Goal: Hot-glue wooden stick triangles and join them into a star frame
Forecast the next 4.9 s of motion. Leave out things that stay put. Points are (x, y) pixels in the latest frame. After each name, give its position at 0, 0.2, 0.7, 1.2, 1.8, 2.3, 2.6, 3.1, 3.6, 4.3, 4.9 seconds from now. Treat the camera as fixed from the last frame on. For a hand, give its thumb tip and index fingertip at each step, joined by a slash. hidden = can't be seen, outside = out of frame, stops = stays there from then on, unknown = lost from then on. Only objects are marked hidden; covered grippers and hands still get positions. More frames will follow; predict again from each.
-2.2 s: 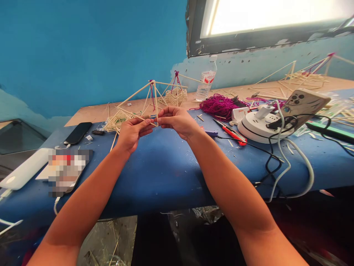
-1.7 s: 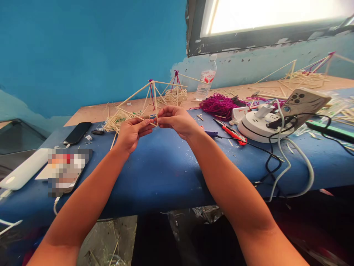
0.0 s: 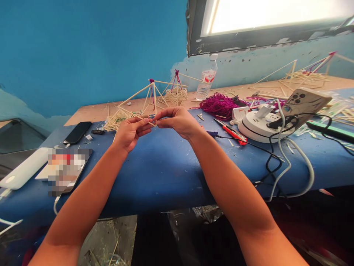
wooden stick triangle: (143, 106) (143, 106) (140, 105) (140, 105) (140, 105) (140, 106) (140, 105) (138, 100) (138, 99) (136, 100) (137, 102)
right hand: (155, 125)/(155, 120) (155, 125)/(154, 120) (153, 125)/(152, 118) (153, 126)/(152, 117) (153, 125)/(151, 117) (152, 125)/(152, 117) (153, 126)/(152, 117) (152, 121)/(153, 117) stops

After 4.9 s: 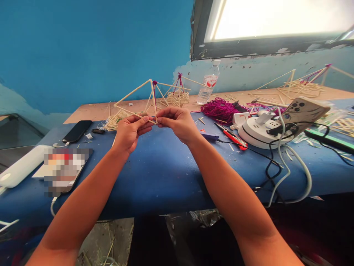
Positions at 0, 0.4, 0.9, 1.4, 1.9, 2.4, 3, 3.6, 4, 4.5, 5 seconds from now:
wooden stick triangle: (141, 103) (139, 102) (140, 103) (139, 103) (139, 104) (136, 101) (137, 102) (134, 98) (143, 101) (155, 111) (156, 111)
left hand: (151, 115)/(148, 118) (148, 115)/(147, 116) (149, 116)/(146, 117) (148, 115)/(146, 116) (148, 115)/(146, 116) (147, 114)/(145, 116) (148, 114)/(145, 116) (146, 112)/(143, 114) (154, 116)/(150, 118) (163, 127)/(156, 129) (162, 127)/(156, 131)
right hand: (153, 121)/(157, 117) (154, 124)/(156, 116) (153, 126)/(155, 117) (153, 127)/(155, 117) (152, 128)/(155, 117) (153, 123)/(155, 119) (155, 123)/(157, 122) (158, 112)/(164, 122) (158, 114)/(160, 112) (172, 97)/(172, 98) (177, 95)/(177, 101)

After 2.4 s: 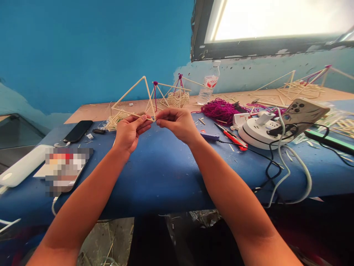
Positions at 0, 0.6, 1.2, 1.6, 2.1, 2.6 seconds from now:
wooden stick triangle: (137, 101) (138, 102) (135, 99) (144, 101) (156, 111) (157, 112)
left hand: (148, 114)/(146, 116) (149, 115)/(146, 116) (147, 113)/(144, 115) (155, 117)/(151, 118) (164, 127)/(157, 130) (163, 128)/(157, 132)
right hand: (154, 123)/(156, 119) (156, 123)/(158, 123) (159, 112)/(165, 123) (159, 114)/(160, 113) (172, 97)/(172, 99) (178, 95)/(177, 102)

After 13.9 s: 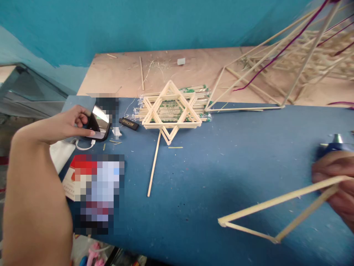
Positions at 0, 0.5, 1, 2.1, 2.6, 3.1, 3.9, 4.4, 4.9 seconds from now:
wooden stick triangle: hidden hidden (273, 204) (260, 204) (261, 205) (261, 204) (260, 198) (263, 201) (262, 203)

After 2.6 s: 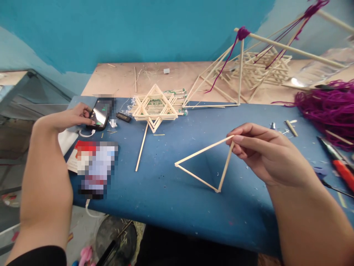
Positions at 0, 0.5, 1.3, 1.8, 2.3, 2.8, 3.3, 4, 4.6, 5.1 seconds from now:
right hand: (226, 142)/(232, 137) (224, 141)/(232, 138) (223, 140)/(232, 137) stops

